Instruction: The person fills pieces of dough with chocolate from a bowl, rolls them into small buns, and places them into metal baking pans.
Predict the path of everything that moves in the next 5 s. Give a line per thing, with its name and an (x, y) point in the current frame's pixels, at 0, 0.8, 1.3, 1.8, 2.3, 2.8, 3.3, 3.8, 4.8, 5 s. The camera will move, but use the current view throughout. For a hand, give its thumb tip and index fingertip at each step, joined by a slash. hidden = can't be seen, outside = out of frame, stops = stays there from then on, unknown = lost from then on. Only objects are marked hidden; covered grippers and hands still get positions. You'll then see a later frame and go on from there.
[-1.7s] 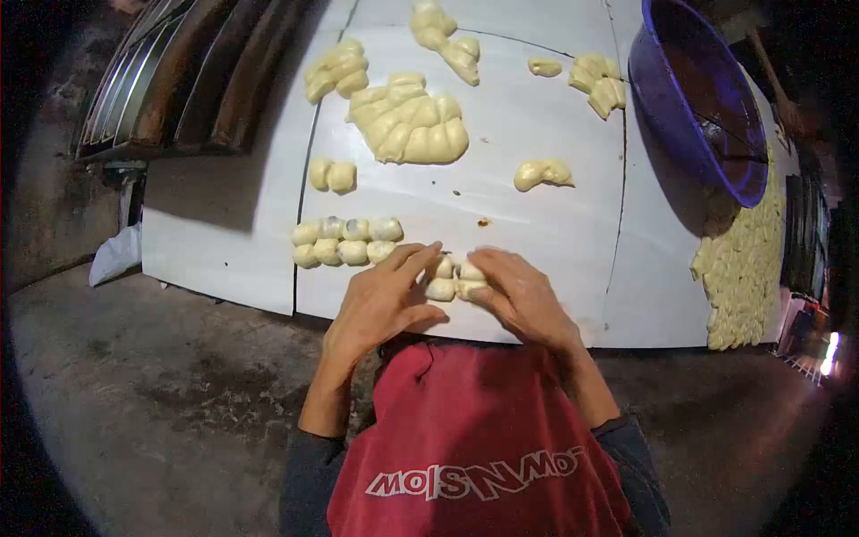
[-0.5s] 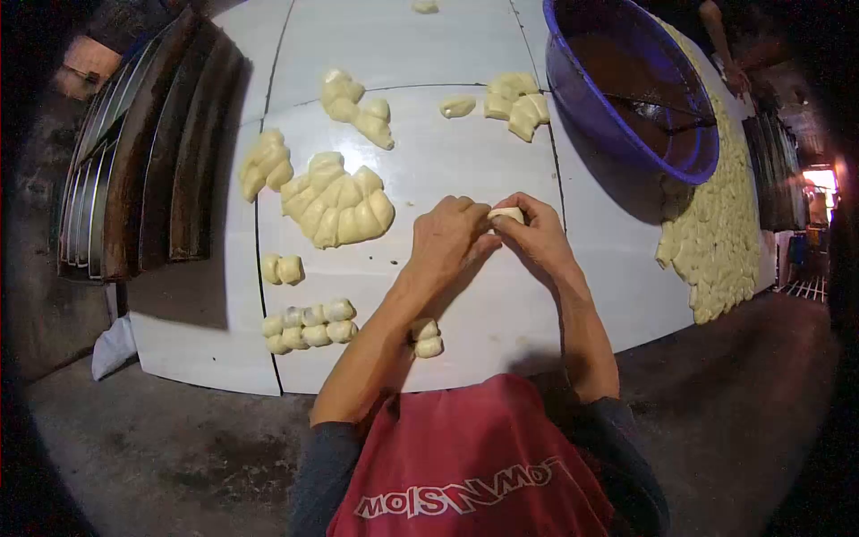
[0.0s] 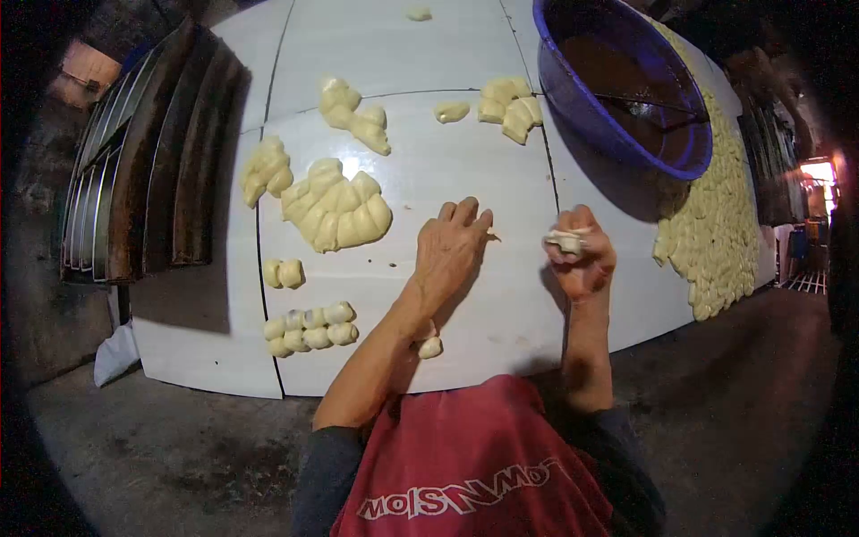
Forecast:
pale dough piece: (566, 242) (561, 228) (627, 137) (602, 112) (619, 127) (494, 196) (470, 218) (484, 240) (449, 332) (451, 337)
left hand: (481, 239)/(488, 219) (545, 226)/(521, 165) (598, 226)/(577, 177) (541, 215)/(533, 201) (578, 174)/(573, 169) (474, 193)/(474, 185) (464, 194)/(464, 187) (475, 236)/(486, 220) (428, 356)/(426, 324) (428, 357)/(432, 325)
right hand: (585, 240)/(583, 235) (554, 227)/(561, 213) (651, 122)/(642, 124) (600, 118)/(601, 121) (632, 92)/(620, 94) (489, 226)/(499, 177) (474, 233)/(469, 214) (482, 224)/(496, 213) (451, 342)/(451, 319) (453, 354)/(448, 334)

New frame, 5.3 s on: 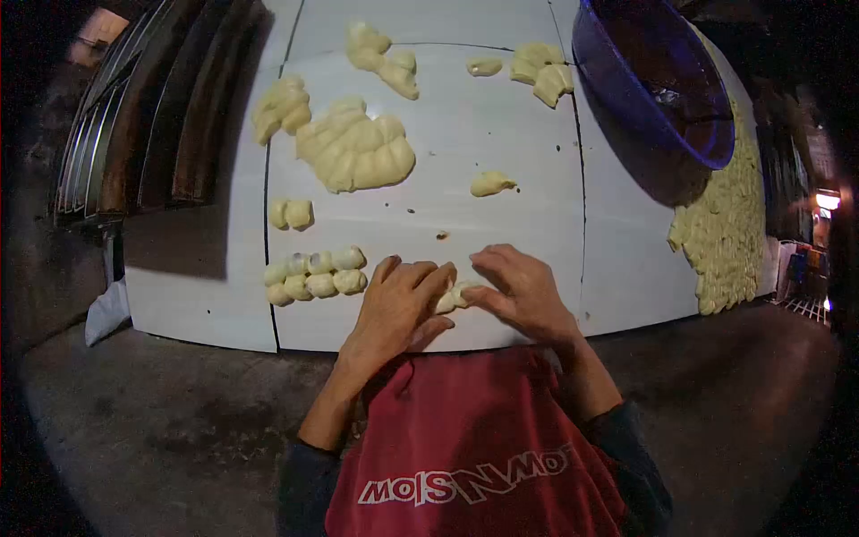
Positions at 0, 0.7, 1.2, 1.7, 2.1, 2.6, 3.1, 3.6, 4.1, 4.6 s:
pale dough piece: (491, 184) (465, 199) (480, 203) (517, 174) (551, 187) (522, 139) (532, 156) (539, 159) (532, 176) (575, 146)
small oblong dough scrap: (483, 66) (483, 66) (483, 66) (483, 66) (494, 65) (507, 129) (506, 142) (498, 137) stops
left hand: (449, 322)/(451, 267) (457, 206)/(457, 198) (461, 209)/(463, 195) (404, 162)/(389, 141) (496, 63)/(487, 48) (518, 131)/(512, 118) (501, 149)/(508, 140) (542, 156)/(532, 154) (548, 165)/(529, 113) (503, 170)/(460, 117)
right hand: (473, 289)/(479, 258) (474, 194)/(460, 185) (480, 197)/(483, 172) (523, 165)/(512, 150) (556, 167)/(549, 160) (527, 127)/(519, 122) (532, 145)/(533, 139) (568, 146)/(551, 134) (535, 178)/(539, 160) (579, 141)/(583, 142)

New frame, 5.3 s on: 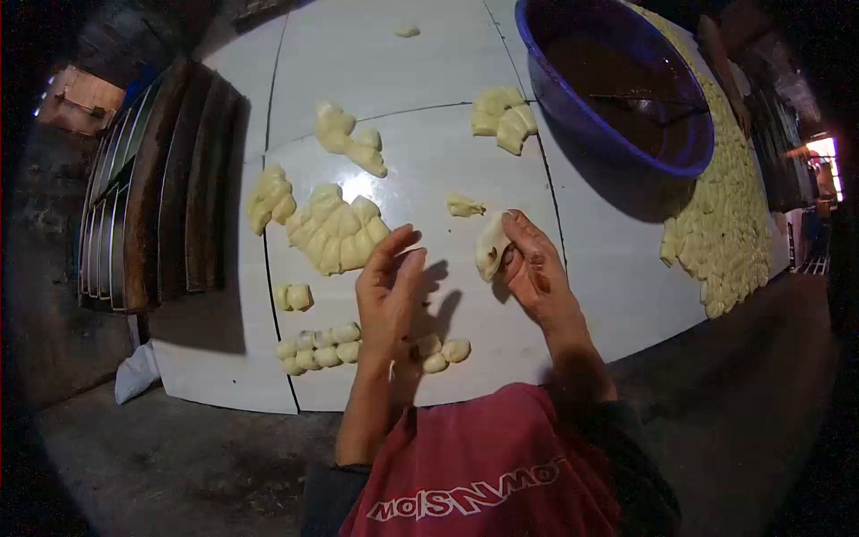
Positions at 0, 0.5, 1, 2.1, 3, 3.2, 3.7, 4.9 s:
pale dough piece: (491, 247) (528, 219) (594, 123) (504, 211) (479, 229) (466, 245) (462, 263) (440, 345)
left hand: (416, 256)/(404, 226) (559, 238)/(508, 178) (538, 249)/(531, 221) (478, 206)/(486, 201) (478, 227)/(480, 219) (459, 227)/(464, 225) (462, 263)/(470, 239) (435, 371)/(424, 335)
right hand: (510, 216)/(500, 217) (562, 203)/(542, 195) (601, 130)/(600, 129) (503, 240)/(519, 184) (483, 240)/(478, 226) (473, 274)/(467, 246) (466, 254)/(477, 243) (447, 376)/(439, 342)

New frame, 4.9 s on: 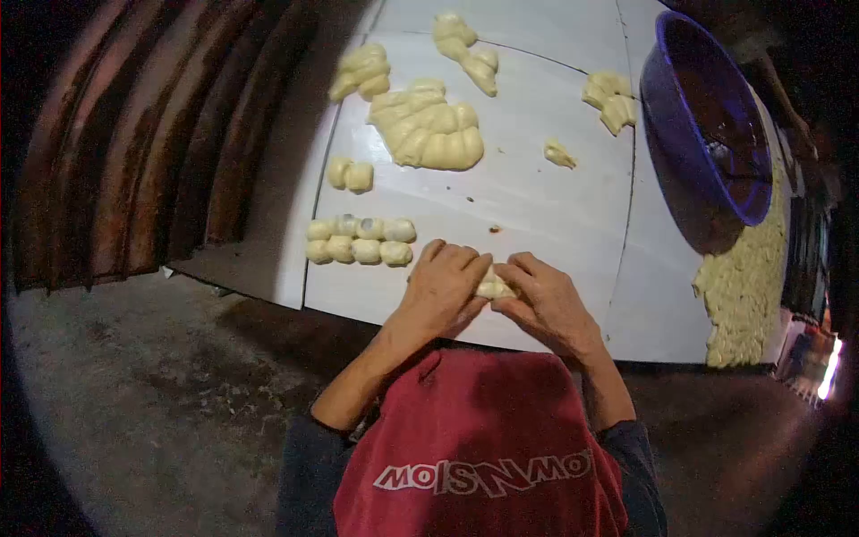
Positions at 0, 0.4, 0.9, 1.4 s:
two-lobed dough piece: (350, 175) (354, 178) (404, 182) (477, 182)
left hand: (484, 301)/(489, 259) (355, 190)/(343, 166) (395, 196)/(388, 178) (454, 199)/(455, 173)
right hand: (498, 309)/(502, 271) (489, 234)/(494, 217) (405, 184)/(402, 171) (464, 183)/(467, 175)

